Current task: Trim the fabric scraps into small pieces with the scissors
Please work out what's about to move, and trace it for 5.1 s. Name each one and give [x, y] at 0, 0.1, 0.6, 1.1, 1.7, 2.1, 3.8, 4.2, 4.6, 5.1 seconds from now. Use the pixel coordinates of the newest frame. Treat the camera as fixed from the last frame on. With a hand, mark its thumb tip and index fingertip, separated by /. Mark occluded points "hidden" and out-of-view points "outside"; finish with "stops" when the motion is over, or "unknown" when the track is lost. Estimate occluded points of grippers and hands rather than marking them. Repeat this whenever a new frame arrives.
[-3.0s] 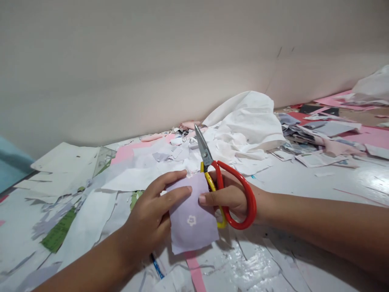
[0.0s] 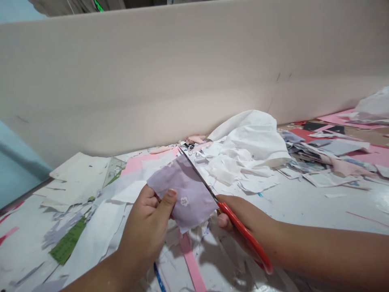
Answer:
purple fabric square with white flower: [184, 193] [184, 193] [184, 193] [185, 193] [197, 241] [197, 198] [176, 170] [182, 174] stops
scissors with red and yellow handles: [222, 207] [223, 207] [221, 205] [220, 204] [222, 192] [232, 181] [228, 190] stops
left hand: [175, 186]/[171, 182] [176, 187]/[172, 183] [176, 187]/[172, 185] [175, 187]/[174, 183] [202, 214]/[205, 207] [186, 196]/[195, 198] [169, 182]/[166, 180] [174, 185]/[171, 183] [177, 186]/[174, 188] [177, 185]/[174, 187]
right hand: [212, 220]/[217, 225] [211, 217]/[216, 223] [215, 222]/[220, 226] [211, 216]/[220, 225] [211, 213]/[217, 220] [217, 192]/[222, 194] [226, 194]/[226, 208] [221, 195]/[231, 207] [221, 190]/[230, 207] [221, 190]/[227, 207]

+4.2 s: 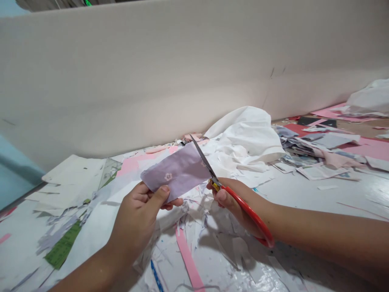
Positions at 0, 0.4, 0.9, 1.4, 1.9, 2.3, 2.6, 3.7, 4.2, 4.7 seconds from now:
purple fabric square with white flower: [176, 173] [177, 174] [179, 174] [179, 175] [178, 174] [179, 175] [175, 172] [162, 162] stops
left hand: [168, 185]/[166, 182] [171, 185]/[169, 187] [171, 185]/[169, 186] [172, 186]/[170, 189] [172, 184]/[169, 187] [172, 184]/[170, 187] [168, 182]/[167, 182] [158, 176]/[154, 178] stops
right hand: [214, 193]/[226, 204] [215, 188]/[225, 203] [215, 187]/[222, 204] [215, 187]/[222, 204] [214, 186]/[224, 202] [216, 185]/[224, 203] [215, 188]/[217, 202] [210, 195]/[222, 199] [210, 194]/[218, 199] [210, 193]/[216, 200]

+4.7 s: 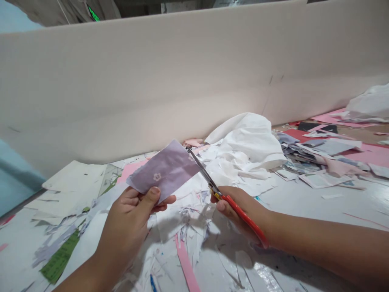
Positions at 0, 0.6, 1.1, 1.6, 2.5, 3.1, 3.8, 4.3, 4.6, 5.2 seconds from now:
right hand: [211, 203]/[217, 209] [211, 201]/[222, 209] [213, 201]/[224, 209] [213, 202]/[227, 210] [216, 205]/[216, 208] [214, 201]/[221, 210] [214, 203]/[228, 211] [218, 207]/[213, 205] [213, 209]/[215, 208] [211, 204]/[221, 210]

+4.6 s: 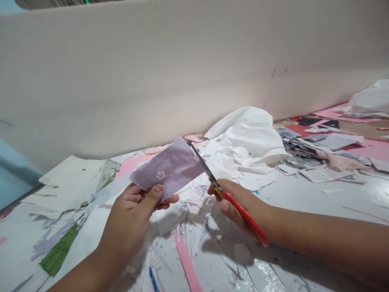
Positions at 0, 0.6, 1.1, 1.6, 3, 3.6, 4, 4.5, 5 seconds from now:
purple fabric square with white flower: [168, 170] [167, 169] [167, 169] [173, 174] [183, 182] [174, 175] [172, 173] [175, 175] [177, 177]
scissors with red and yellow handles: [221, 191] [221, 190] [220, 189] [223, 181] [222, 185] [210, 194] [212, 200] stops
left hand: [162, 183]/[158, 182] [162, 184]/[157, 184] [161, 184]/[154, 190] [166, 186]/[165, 185] [183, 200]/[182, 199] [180, 199]/[176, 196] [178, 199]/[174, 196] [180, 198]/[178, 197] [181, 200]/[181, 199]
right hand: [213, 203]/[215, 202] [211, 198]/[221, 204] [211, 196]/[227, 203] [217, 178]/[219, 199] [208, 188]/[208, 196] [206, 201]/[205, 213] [211, 215]/[207, 223] [207, 213]/[206, 222] [207, 212]/[207, 221]

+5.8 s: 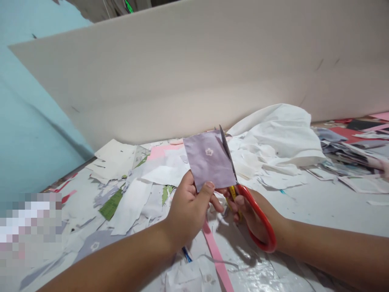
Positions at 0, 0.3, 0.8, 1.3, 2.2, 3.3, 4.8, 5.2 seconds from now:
purple fabric square with white flower: [210, 161] [209, 160] [209, 161] [208, 162] [201, 158] [208, 162] [213, 168] [209, 164]
left hand: [212, 179]/[211, 178] [212, 179]/[211, 179] [213, 179]/[211, 180] [215, 183]/[211, 183] [207, 176]/[204, 179] [214, 180]/[211, 183] [215, 185]/[213, 187] [210, 182]/[209, 181]
right hand: [233, 195]/[230, 204] [232, 195]/[232, 207] [234, 194]/[233, 207] [233, 196]/[236, 210] [247, 210]/[226, 193] unknown

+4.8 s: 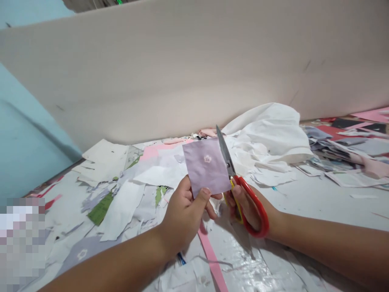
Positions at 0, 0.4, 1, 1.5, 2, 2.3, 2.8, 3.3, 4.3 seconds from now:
purple fabric square with white flower: [207, 167] [203, 163] [185, 147] [184, 134] [198, 124] stops
left hand: [209, 185]/[207, 186] [204, 182]/[203, 181] [190, 167]/[189, 167] [191, 151]/[187, 152] [202, 140]/[200, 143] stops
right hand: [231, 186]/[230, 200] [240, 214]/[219, 189] [231, 198]/[218, 191] [238, 185]/[222, 193] [238, 178]/[229, 194] [238, 177]/[232, 197] [233, 178]/[226, 194] [232, 180]/[229, 195] [241, 184]/[226, 193]

